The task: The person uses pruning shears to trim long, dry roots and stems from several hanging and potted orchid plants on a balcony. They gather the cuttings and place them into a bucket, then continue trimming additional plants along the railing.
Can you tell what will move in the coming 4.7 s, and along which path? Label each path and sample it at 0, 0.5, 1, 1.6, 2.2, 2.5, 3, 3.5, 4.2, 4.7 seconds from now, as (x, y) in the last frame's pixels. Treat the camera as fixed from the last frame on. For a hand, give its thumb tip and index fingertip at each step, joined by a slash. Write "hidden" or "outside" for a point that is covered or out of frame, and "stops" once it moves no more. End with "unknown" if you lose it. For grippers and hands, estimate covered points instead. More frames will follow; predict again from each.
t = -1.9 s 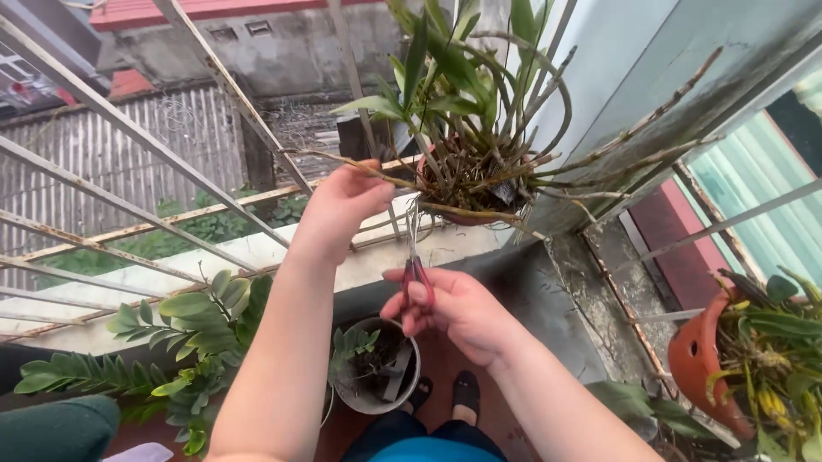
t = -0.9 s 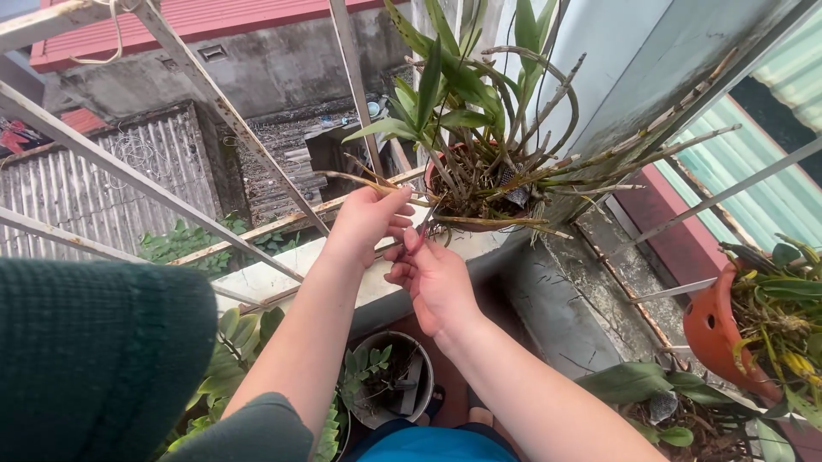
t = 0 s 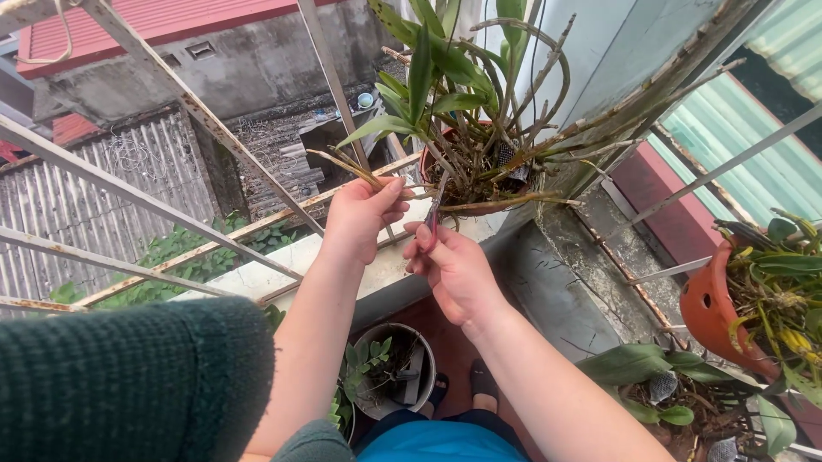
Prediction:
red-handled scissors: (433, 221) (443, 278) (482, 298) (530, 246) (530, 202) (534, 227) (524, 266) (521, 267) (527, 270) (515, 266)
potted orchid with long bare canes: (478, 154) (478, 154) (478, 154) (478, 154) (478, 154) (478, 154) (478, 154) (456, 134) (468, 122) (469, 120)
dry cut orchid stem: (360, 173) (282, 225) (366, 339) hidden hidden hidden hidden hidden hidden hidden
left hand: (400, 181)/(399, 180) (360, 238)/(363, 228) (367, 350)/(370, 335) (439, 297)/(443, 291) (460, 286)/(466, 280) (469, 274)/(473, 269) (402, 176)/(408, 166) (412, 187)/(426, 173) (454, 169)/(458, 162) (455, 165)/(463, 170)
right hand: (420, 225)/(407, 225) (438, 310)/(424, 286) (478, 337)/(463, 310) (523, 263)/(505, 254) (519, 210)/(512, 205) (520, 244)/(517, 233) (519, 298)/(507, 279) (519, 296)/(507, 279) (523, 297)/(510, 280) (511, 294)/(500, 277)

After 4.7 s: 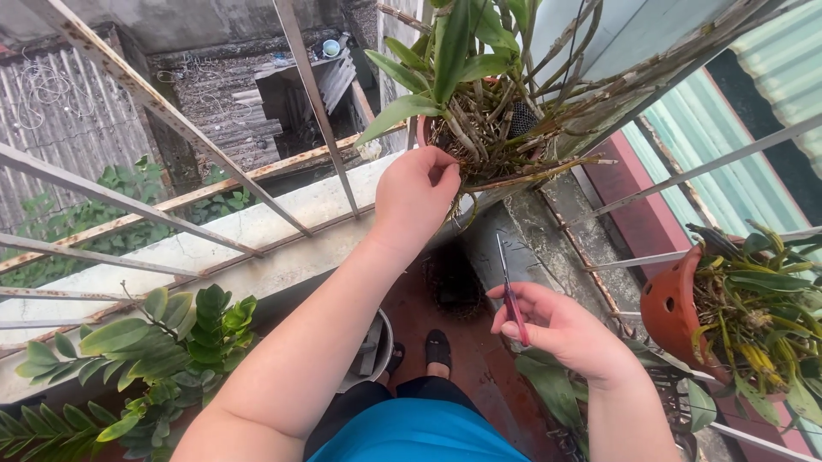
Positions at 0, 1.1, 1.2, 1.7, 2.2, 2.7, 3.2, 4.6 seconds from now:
red-handled scissors: (509, 290) (559, 225) (583, 227) (616, 240) (575, 219) (510, 206) (498, 211) (650, 389)
potted orchid with long bare canes: (483, 128) (489, 152) (504, 159) (521, 168) (501, 145) (509, 126) (489, 130) hidden
left hand: (450, 170)/(457, 174) (503, 231)/(508, 213) (528, 246)/(535, 216) (545, 271)/(550, 224) (474, 218)/(493, 190) (385, 137)/(399, 126) (400, 103)/(403, 97) outside
right hand: (504, 324)/(489, 298) (538, 240)/(548, 230) (558, 244)/(570, 242) (590, 249)/(594, 236) (542, 225)/(555, 212) (487, 216)/(503, 197) (478, 223)/(490, 204) (623, 417)/(634, 370)

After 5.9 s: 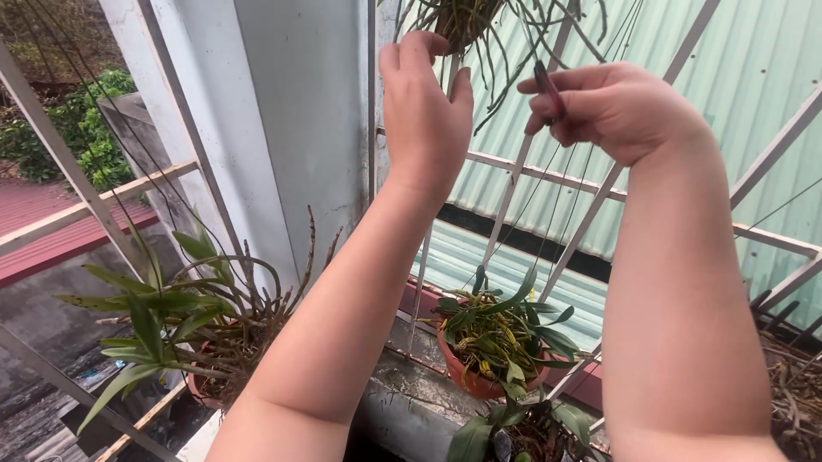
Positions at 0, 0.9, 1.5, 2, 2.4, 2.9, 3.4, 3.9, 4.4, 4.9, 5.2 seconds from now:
red-handled scissors: (545, 82) (515, 83) (510, 84) (504, 77) (491, 66) (492, 80) (488, 72) (487, 55) (488, 54) (494, 73) (497, 78)
wood-mounted orchid with trailing roots: (465, 18) (465, 18) (465, 18) (454, 21) (459, 11) (460, 7) (460, 3) (469, 1) (474, 4) (445, 12) (441, 11)
left hand: (459, 71)/(445, 51) (472, 93)/(471, 104) (470, 99)/(472, 105) (439, 45)/(442, 18) (444, 28)/(457, 33) (448, 8)/(449, 34) (449, 3)/(451, 27) (444, 34)/(444, 41) (455, 25)/(447, 35) (419, 26)/(420, 36) (425, 30)/(434, 33)
right hand: (536, 109)/(525, 99) (512, 117)/(501, 111) (502, 117)/(496, 113) (505, 104)/(485, 95) (491, 94)/(474, 82) (495, 113)/(477, 101) (484, 100)/(473, 91) (484, 79)/(475, 79) (489, 86)/(478, 82) (492, 100)/(485, 110) (499, 105)/(492, 115)

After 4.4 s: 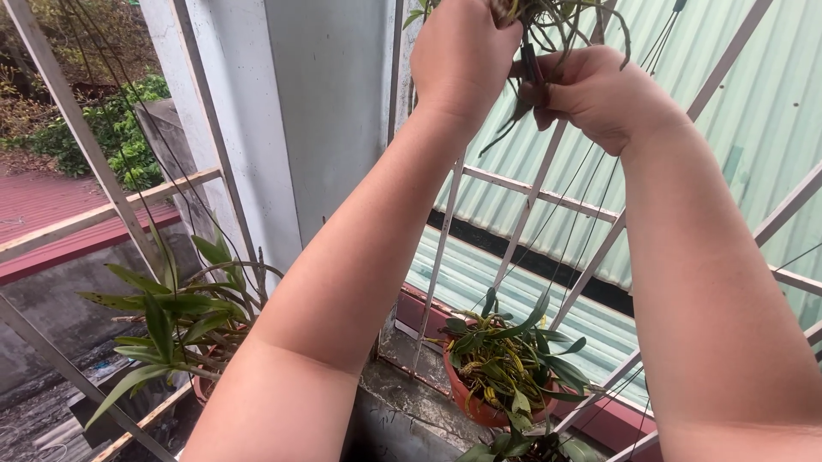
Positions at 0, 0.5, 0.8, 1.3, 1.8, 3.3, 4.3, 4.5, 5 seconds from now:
red-handled scissors: (530, 64) (537, 84) (539, 90) (513, 87) (495, 102) (503, 90) (502, 121) (505, 119) (501, 114)
wood-mounted orchid with trailing roots: (524, 13) (493, 23) (490, 21) (493, 20) (476, 42) (459, 22) (465, 49) stops
left hand: (497, 33)/(488, 43) (460, 35)/(460, 45) (466, 39)/(474, 41) (458, 50)/(467, 61) (448, 65)/(455, 72) (421, 41)/(425, 42) (460, 88)/(458, 84) (461, 89)/(465, 88) (461, 92)/(467, 89)
right hand: (530, 98)/(518, 93) (533, 113)/(524, 123) (540, 118)/(531, 128) (511, 113)/(497, 117) (493, 127)/(479, 127) (500, 122)/(479, 110) (504, 150)/(498, 152) (505, 146)/(500, 147) (508, 141)/(494, 143)

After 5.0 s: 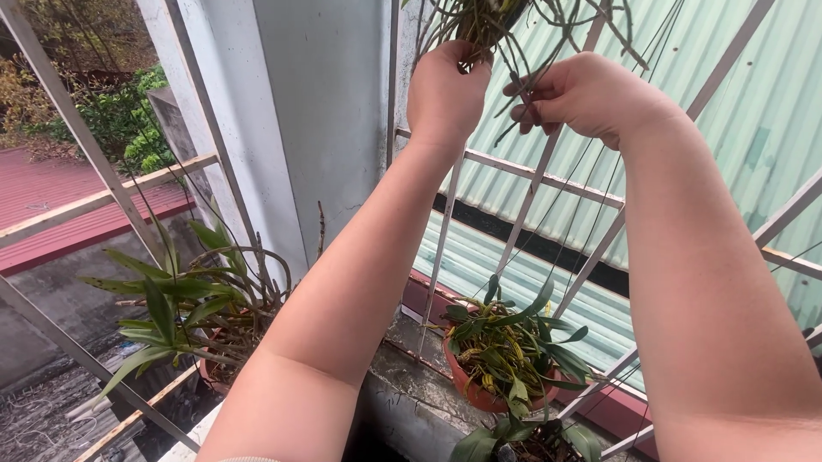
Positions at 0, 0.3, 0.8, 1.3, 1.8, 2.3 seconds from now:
red-handled scissors: (521, 87) (519, 76) (526, 65) (537, 77) (552, 78) (559, 66)
wood-mounted orchid with trailing roots: (488, 18) (492, 9) (501, 7) outside outside (506, 3)
left hand: (481, 62)/(487, 60) (479, 54)/(483, 51) (487, 45)/(492, 45) (487, 33)/(491, 31) (478, 29)/(487, 14) (484, 35)/(493, 30)
right hand: (527, 115)/(512, 117) (525, 111)/(514, 116) (532, 99)/(509, 87) (538, 109)/(517, 107) (554, 114)/(536, 115) (556, 99)/(538, 108)

